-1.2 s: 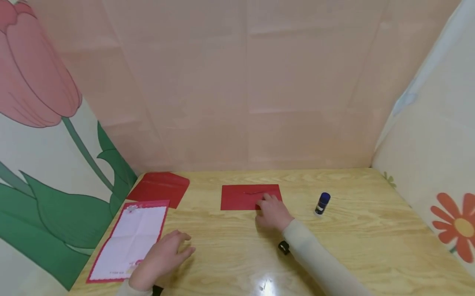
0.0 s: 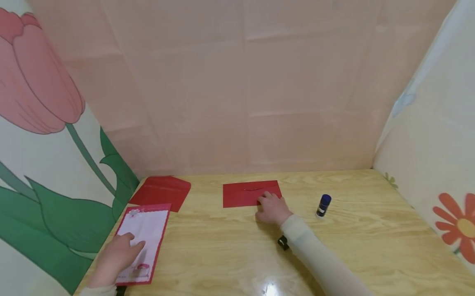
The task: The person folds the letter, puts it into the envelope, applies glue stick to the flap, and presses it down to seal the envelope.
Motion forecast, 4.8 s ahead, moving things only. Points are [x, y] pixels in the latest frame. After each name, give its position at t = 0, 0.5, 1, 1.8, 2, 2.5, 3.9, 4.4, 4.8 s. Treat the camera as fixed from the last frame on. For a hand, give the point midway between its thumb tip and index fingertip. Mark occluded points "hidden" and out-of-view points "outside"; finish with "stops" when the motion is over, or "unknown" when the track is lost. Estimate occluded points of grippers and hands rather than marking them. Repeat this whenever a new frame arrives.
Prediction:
white letter with pink border: [137, 240] [137, 240] [134, 242] [138, 243] [142, 241] [152, 237] [246, 238] [254, 252] [254, 254]
right hand: [267, 208] [266, 208] [266, 207] [270, 212] [271, 214] [270, 213] [273, 223] [280, 224] [280, 227]

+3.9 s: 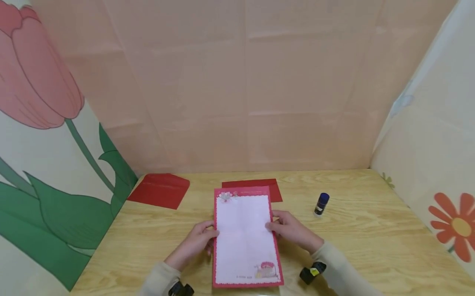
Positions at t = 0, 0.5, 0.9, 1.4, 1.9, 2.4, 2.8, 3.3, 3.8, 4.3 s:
white letter with pink border: [245, 235] [254, 249] [253, 251] [252, 251] [252, 254] [261, 262] [256, 260] [251, 255] [254, 246] [248, 246]
left hand: [230, 229] [230, 232] [234, 232] [236, 228] [238, 231] [250, 233] [242, 231] [236, 230] [238, 223] [247, 222]
right hand: [271, 221] [279, 222] [279, 225] [275, 224] [272, 225] [256, 234] [266, 234] [277, 231] [275, 220] [265, 223]

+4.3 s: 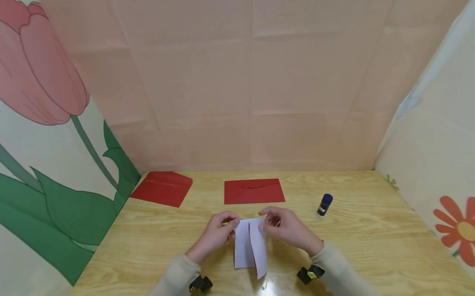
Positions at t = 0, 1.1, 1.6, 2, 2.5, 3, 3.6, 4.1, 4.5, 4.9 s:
white letter with pink border: [250, 245] [259, 242] [261, 260] [262, 261] [236, 236] [238, 240] [239, 239] [248, 244] [256, 241] [257, 241]
left hand: [249, 221] [251, 222] [263, 230] [261, 228] [231, 209] [231, 214] [233, 215] [237, 216] [196, 199] [196, 213]
right hand: [268, 222] [271, 217] [260, 232] [259, 234] [273, 236] [266, 229] [268, 237] [264, 235] [271, 233] [272, 233]

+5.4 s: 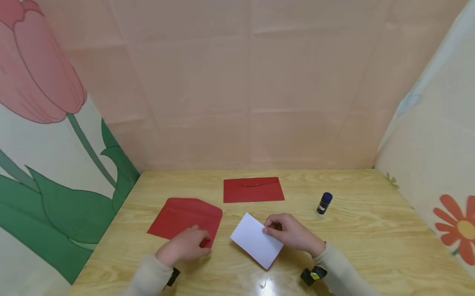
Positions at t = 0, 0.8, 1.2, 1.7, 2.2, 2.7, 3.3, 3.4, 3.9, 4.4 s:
white letter with pink border: [257, 240] [255, 228] [257, 219] [251, 220] [247, 213] [247, 221] [247, 224] [247, 225] [245, 226] [242, 228]
red envelope with open flap: [186, 222] [211, 237] [222, 245] [227, 244] [240, 248] [246, 248] [248, 246] [248, 247] [249, 246] [252, 244]
right hand: [272, 231] [273, 223] [275, 218] [270, 219] [268, 215] [267, 218] [265, 221] [264, 222] [264, 224] [262, 228]

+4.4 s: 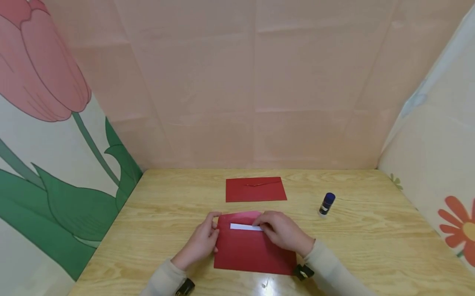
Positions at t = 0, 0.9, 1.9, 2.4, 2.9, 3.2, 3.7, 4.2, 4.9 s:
blue and white glue stick: [326, 206] [326, 206] [326, 206] [326, 206] [326, 206] [326, 206] [326, 207] [313, 207] [270, 229]
blue glue stick cap: [330, 197] [330, 197] [330, 197] [330, 197] [330, 197] [330, 197] [329, 198] [316, 196] [256, 223]
left hand: [230, 223] [231, 226] [234, 227] [234, 228] [227, 221] [232, 232] [236, 239] [240, 234] [263, 223]
right hand: [265, 228] [263, 234] [254, 238] [257, 235] [309, 193] [337, 190] [332, 209] [318, 207] [272, 235]

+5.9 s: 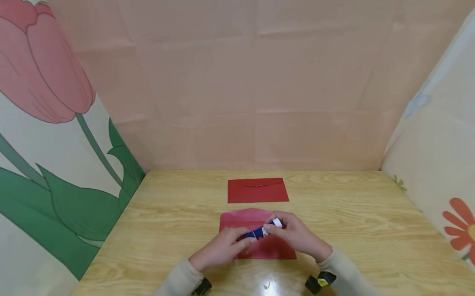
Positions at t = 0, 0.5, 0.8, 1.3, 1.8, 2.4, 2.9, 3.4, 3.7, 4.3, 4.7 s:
blue and white glue stick: [268, 229] [268, 231] [267, 231] [267, 230] [259, 221] [251, 211] [225, 217] [240, 217] [253, 218] [259, 217] [273, 219]
blue glue stick cap: [248, 236] [249, 237] [247, 237] [246, 236] [217, 221] [245, 257] stops
left hand: [262, 244] [262, 246] [260, 247] [261, 245] [234, 230] [259, 263] stops

